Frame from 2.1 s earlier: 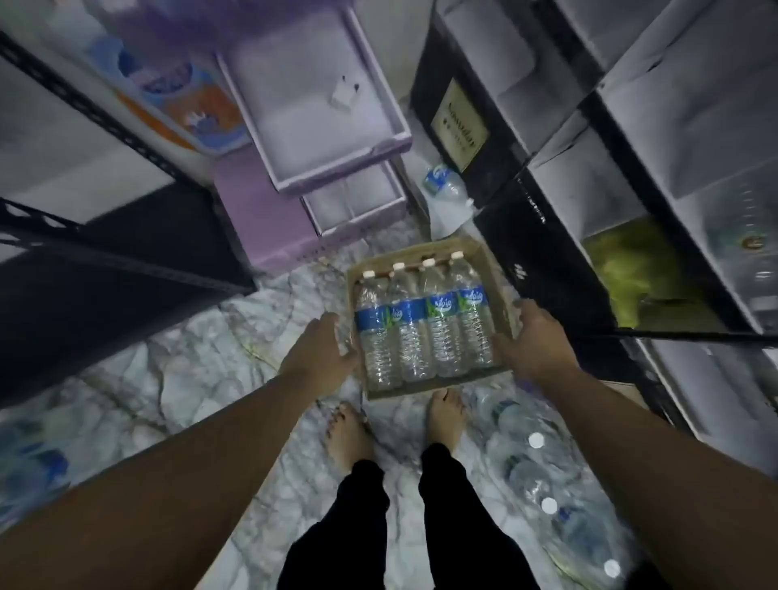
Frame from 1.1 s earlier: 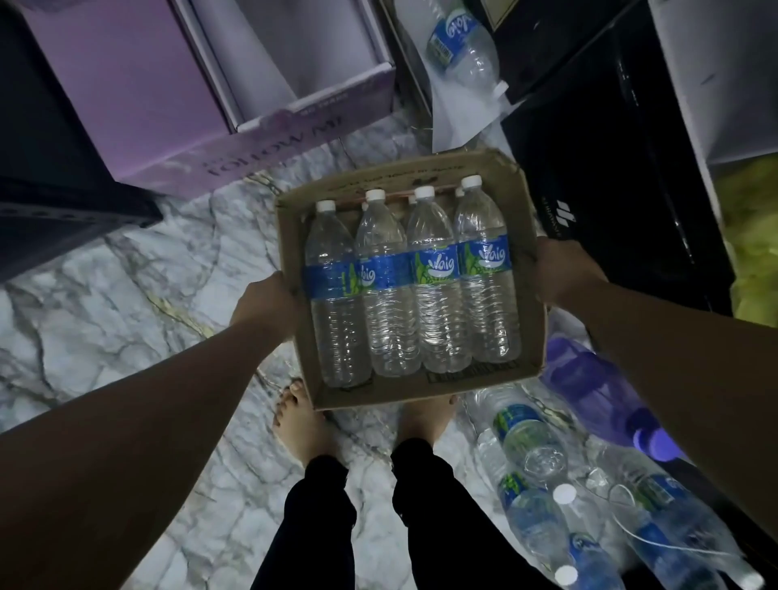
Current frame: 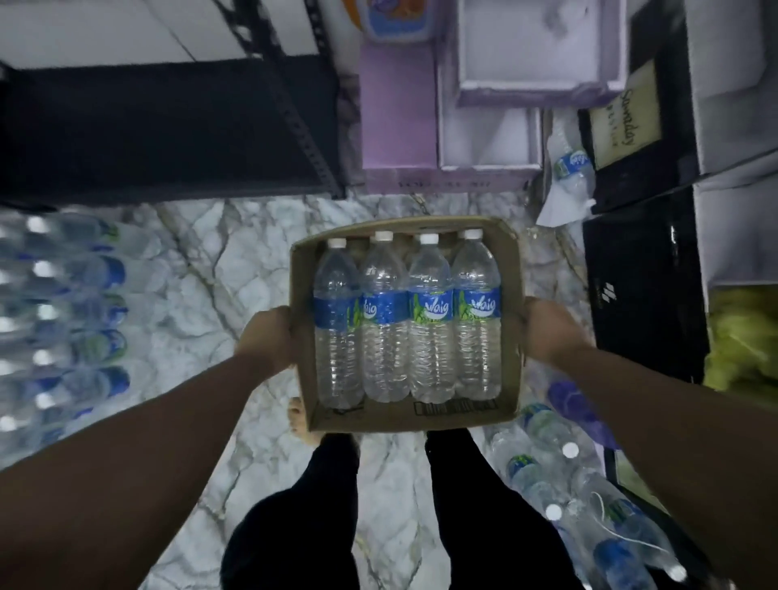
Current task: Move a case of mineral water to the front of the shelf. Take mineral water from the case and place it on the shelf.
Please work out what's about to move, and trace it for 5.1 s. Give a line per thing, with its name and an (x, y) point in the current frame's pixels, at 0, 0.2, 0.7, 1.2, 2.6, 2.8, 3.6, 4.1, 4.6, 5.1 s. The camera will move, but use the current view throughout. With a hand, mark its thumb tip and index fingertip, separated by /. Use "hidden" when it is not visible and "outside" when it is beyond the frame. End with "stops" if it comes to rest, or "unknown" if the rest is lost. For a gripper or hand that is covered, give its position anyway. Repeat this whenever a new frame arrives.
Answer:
open cardboard box: (407, 326) (339, 350) (171, 346) (182, 285) (213, 255) stops
blue-label water bottle: (385, 319) (327, 339) (186, 338) (195, 286) (224, 265) (234, 269) (220, 269) (207, 269) (105, 253) outside
blue-label water bottle: (432, 320) (377, 337) (235, 336) (233, 287) (261, 268) (269, 270) (255, 268) (250, 264) (176, 238) outside
blue-label water bottle: (338, 324) (271, 352) (114, 349) (134, 287) (152, 260) stops
blue-label water bottle: (477, 316) (421, 331) (265, 327) (249, 280) (236, 256) stops
left hand: (295, 335)/(290, 337) (215, 359)/(214, 366) (70, 344)/(58, 364) (99, 281)/(95, 292) (207, 227)/(208, 217) (225, 230)/(223, 217) (206, 243)/(208, 223) (193, 262)/(193, 229) (67, 243)/(58, 193) outside
right hand: (516, 317)/(523, 324) (454, 329)/(465, 333) (294, 320)/(302, 336) (279, 280)/(282, 289) (234, 223)/(247, 221) (236, 227)/(260, 218) (225, 245)/(241, 216) (215, 258)/(231, 228) (112, 236)/(126, 185) outside

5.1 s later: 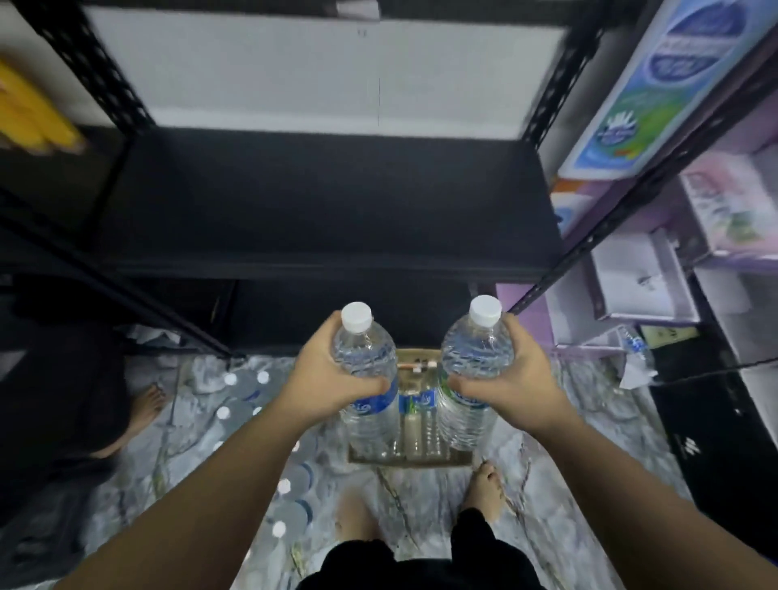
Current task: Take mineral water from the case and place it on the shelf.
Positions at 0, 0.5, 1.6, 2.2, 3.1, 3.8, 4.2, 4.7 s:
blue-label water bottle: (367, 384) (303, 217) hidden hidden hidden hidden hidden hidden
blue-label water bottle: (473, 376) (578, 227) hidden hidden hidden hidden hidden hidden
left hand: (380, 383)/(369, 331) (394, 202)/(371, 81) unknown
right hand: (455, 386)/(473, 326) (481, 211)/(578, 50) unknown

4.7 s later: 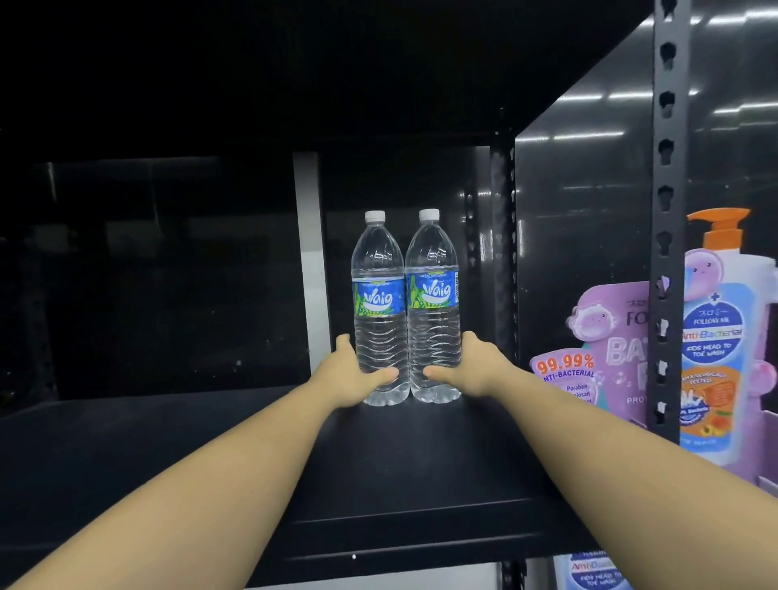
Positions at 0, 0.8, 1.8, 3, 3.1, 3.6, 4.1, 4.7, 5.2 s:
blue-label water bottle: hidden hidden outside outside outside outside outside outside (205, 538)
blue-label water bottle: hidden hidden outside outside outside outside outside outside (408, 484)
left hand: (396, 372)/(351, 337) outside/(349, 569) outside outside outside outside outside outside (281, 543)/(203, 418)
right hand: (423, 373)/(456, 350) outside/(446, 553) outside outside outside outside outside outside (339, 520)/(397, 445)

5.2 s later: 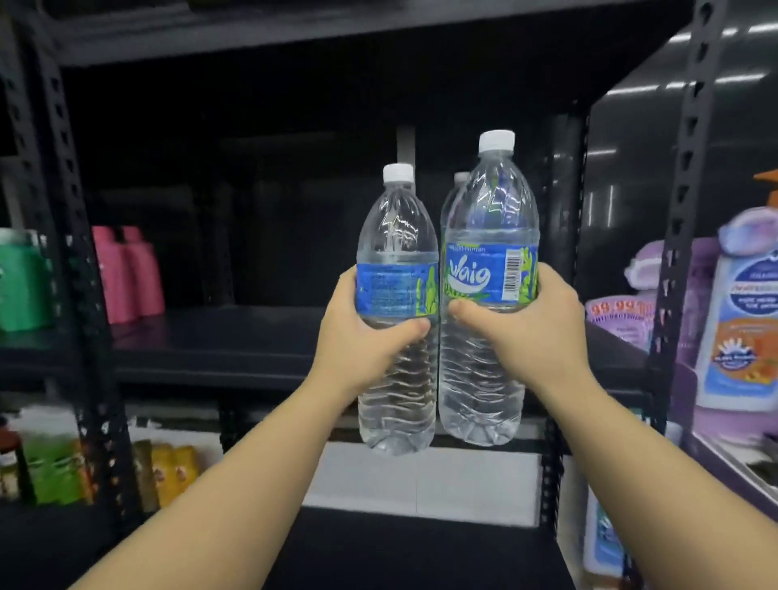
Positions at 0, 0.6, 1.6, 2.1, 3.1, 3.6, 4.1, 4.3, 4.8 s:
blue-label water bottle: (397, 310) (403, 257) (419, 260) (423, 259) (440, 258) (456, 256) stops
blue-label water bottle: (489, 290) (473, 253) (478, 259) (481, 258) (500, 258) (518, 255) (510, 255) stops
left hand: (423, 326)/(385, 272) (422, 264)/(394, 226) (435, 290)/(407, 259) (436, 293)/(408, 259) (446, 298)/(420, 260) (466, 291)/(441, 258) (471, 290)/(443, 258) (470, 306)/(441, 257) (467, 302)/(441, 254)
right hand: (455, 309)/(483, 284) (448, 259)/(469, 241) (458, 307)/(485, 273) (454, 316)/(490, 266) (492, 316)/(518, 278) (510, 306)/(535, 279) (500, 316)/(524, 276) (502, 318)/(525, 263) (501, 313)/(525, 258)

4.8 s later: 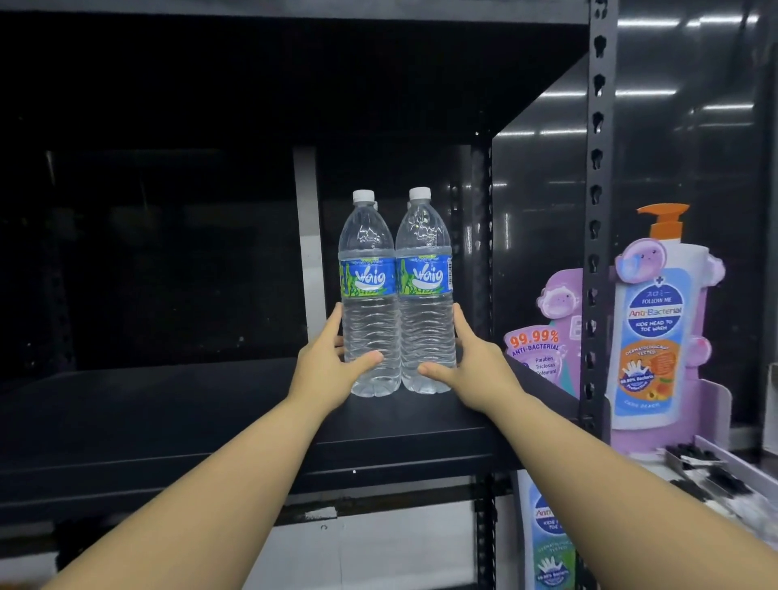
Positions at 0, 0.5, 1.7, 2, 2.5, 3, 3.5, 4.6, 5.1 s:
left hand: (382, 355)/(347, 297) (379, 364)/(345, 304) (385, 354)/(363, 277) (386, 354)/(350, 273) (382, 352)/(348, 279) (380, 454)/(363, 400) outside outside outside
right hand: (421, 366)/(444, 299) (425, 372)/(444, 316) (424, 357)/(430, 287) (422, 359)/(443, 287) (428, 355)/(451, 307) (421, 432)/(439, 393) outside outside outside

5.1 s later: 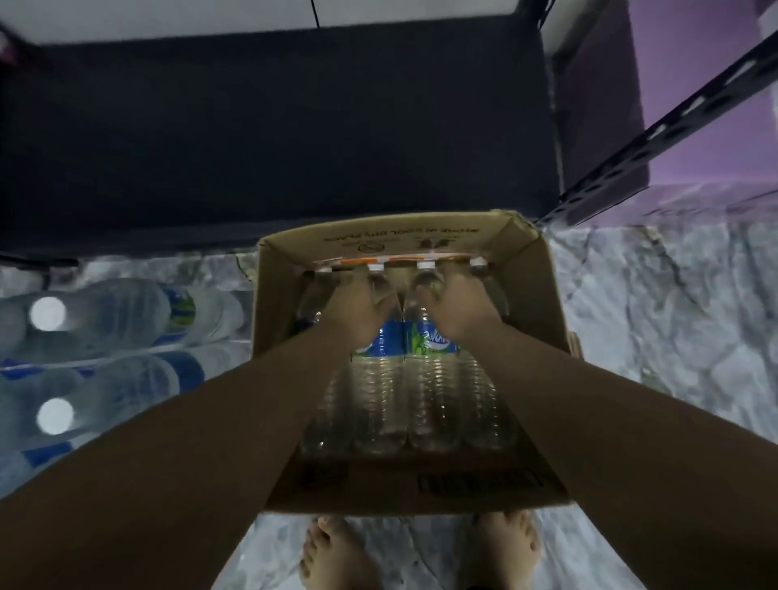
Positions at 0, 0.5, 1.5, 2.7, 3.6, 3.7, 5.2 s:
blue-label water bottle: (379, 359) (377, 358) (285, 450) hidden hidden hidden hidden
blue-label water bottle: (432, 356) (432, 357) (483, 425) hidden hidden hidden hidden
left hand: (394, 299)/(379, 280) (397, 307)/(385, 286) (323, 442)/(261, 312) unknown
right hand: (420, 286)/(434, 289) (411, 283)/(427, 289) (428, 411)/(467, 267) unknown

